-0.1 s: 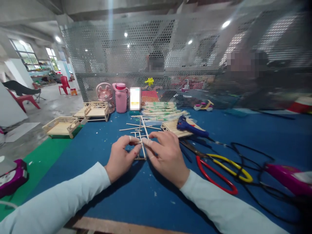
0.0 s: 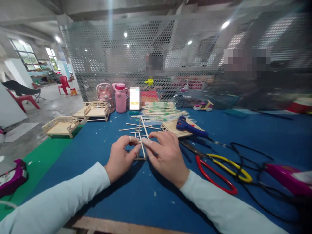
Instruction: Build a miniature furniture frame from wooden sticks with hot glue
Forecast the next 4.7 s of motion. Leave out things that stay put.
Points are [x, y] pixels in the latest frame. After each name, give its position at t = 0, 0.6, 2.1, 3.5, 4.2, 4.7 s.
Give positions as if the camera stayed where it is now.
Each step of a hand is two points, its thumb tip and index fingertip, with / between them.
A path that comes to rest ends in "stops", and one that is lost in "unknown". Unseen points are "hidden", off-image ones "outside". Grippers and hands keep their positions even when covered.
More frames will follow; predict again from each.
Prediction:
left hand: [139, 145]/[139, 143] [139, 145]/[139, 143] [139, 145]/[139, 143] [139, 157]/[140, 156] [139, 156]/[139, 155] [124, 143]/[128, 141]
right hand: [147, 144]/[143, 142] [147, 144]/[142, 141] [147, 144]/[141, 142] [146, 145]/[142, 142] [149, 149]/[145, 130] [152, 153]/[148, 149]

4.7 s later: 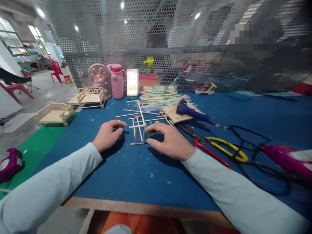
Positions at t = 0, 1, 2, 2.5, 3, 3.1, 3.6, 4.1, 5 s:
wooden stick furniture frame: [138, 124] [139, 123] [138, 123] [138, 123] [139, 124] [139, 123] [139, 124] [140, 119] [141, 131]
left hand: [121, 129]/[126, 127] [128, 133]/[135, 126] [128, 132]/[136, 127] [128, 133]/[136, 127] [128, 132]/[135, 125] [125, 129]/[131, 120] [119, 124]/[123, 118] [120, 121]/[122, 121] [116, 119]/[117, 116]
right hand: [150, 137]/[146, 134] [150, 135]/[137, 125] [151, 135]/[137, 125] [151, 134]/[137, 125] [164, 128]/[157, 108] [167, 125]/[160, 107] [141, 139]/[142, 140] [151, 128]/[147, 130] [155, 128]/[156, 128]

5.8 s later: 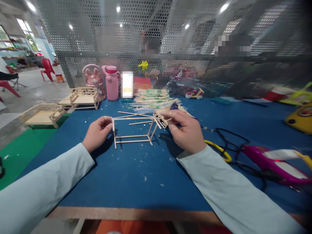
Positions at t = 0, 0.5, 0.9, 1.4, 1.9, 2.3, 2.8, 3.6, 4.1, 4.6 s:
wooden stick furniture frame: [135, 129] [134, 129] [134, 129] [134, 130] [138, 133] [140, 131] [135, 128] [136, 132] [137, 136] [139, 136]
left hand: [113, 124]/[114, 121] [111, 122]/[112, 115] [111, 121]/[112, 115] [116, 133]/[121, 129] [121, 135]/[124, 135] [119, 132]/[123, 133] [118, 128]/[121, 127] [115, 127]/[118, 127] [115, 126]/[119, 125] [120, 131]/[122, 134]
right hand: [168, 121]/[157, 116] [167, 120]/[157, 118] [166, 121]/[155, 119] [171, 119]/[162, 114] [154, 139]/[151, 139] [152, 134]/[147, 131] [155, 134]/[152, 131] [172, 116]/[169, 112] [162, 114]/[159, 112] [150, 114]/[147, 115]

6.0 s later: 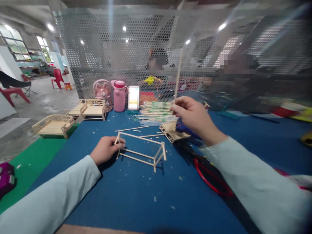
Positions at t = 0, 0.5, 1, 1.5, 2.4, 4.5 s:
wooden stick furniture frame: [140, 148] [133, 143] [132, 142] [135, 142] [134, 143] [134, 145]
long wooden stick: [178, 77] [172, 167] [173, 168] [173, 168] [173, 168] [177, 198]
dark-handled cutting nippers: hidden [185, 156] [185, 156] [189, 160] [185, 151] [228, 171]
left hand: [123, 144]/[125, 145] [120, 140]/[120, 140] [121, 142]/[120, 140] [118, 142]/[119, 140] [119, 143]/[119, 142] outside
right hand: [171, 108]/[168, 108] [183, 177]/[180, 180] [181, 153]/[184, 157] [195, 165]/[199, 171] [182, 153]/[189, 157] [233, 189]/[247, 198]

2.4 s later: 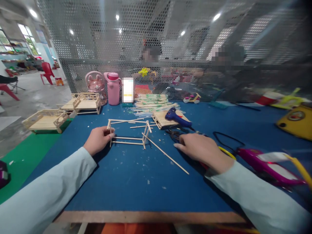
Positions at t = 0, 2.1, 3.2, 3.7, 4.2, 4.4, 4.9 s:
wooden stick furniture frame: [129, 133] [129, 133] [129, 133] [136, 128] [153, 127] [151, 128] [129, 120]
long wooden stick: [165, 153] [168, 179] [159, 172] [179, 173] [170, 170] [166, 170] [160, 145]
dark-handled cutting nippers: [176, 137] [212, 151] [168, 144] stops
left hand: [114, 134]/[115, 134] outside/[186, 233] [142, 107]/[143, 107] [143, 119]/[133, 126] [136, 131]/[137, 135] [136, 130]/[137, 133] [126, 127]/[129, 126]
right hand: [175, 141]/[180, 144] [216, 166]/[227, 173] [144, 157]/[154, 164] [168, 162]/[175, 169] [164, 170]/[163, 178] [160, 169]/[159, 177] [158, 148]/[159, 155]

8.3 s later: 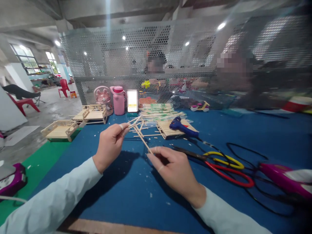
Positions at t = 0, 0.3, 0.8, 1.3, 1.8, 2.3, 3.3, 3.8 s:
wooden stick furniture frame: [133, 126] [134, 127] [134, 127] [138, 135] [131, 136] [132, 136] [135, 134] [137, 135]
long wooden stick: [150, 151] [150, 151] [150, 151] [150, 157] [147, 157] [173, 131] [159, 145] [160, 145]
left hand: [128, 129]/[130, 126] [128, 129]/[130, 127] [127, 129]/[129, 127] [124, 128]/[126, 133] [125, 130]/[126, 130] [124, 132]/[126, 133] [131, 139]/[135, 142] [132, 140]/[137, 142]
right hand: [149, 153]/[148, 156] [148, 153]/[146, 155] [150, 153]/[148, 157] [153, 160]/[152, 166] [150, 161]/[149, 166] [174, 136]/[172, 133] [164, 148]/[159, 146] [166, 147]/[162, 147]

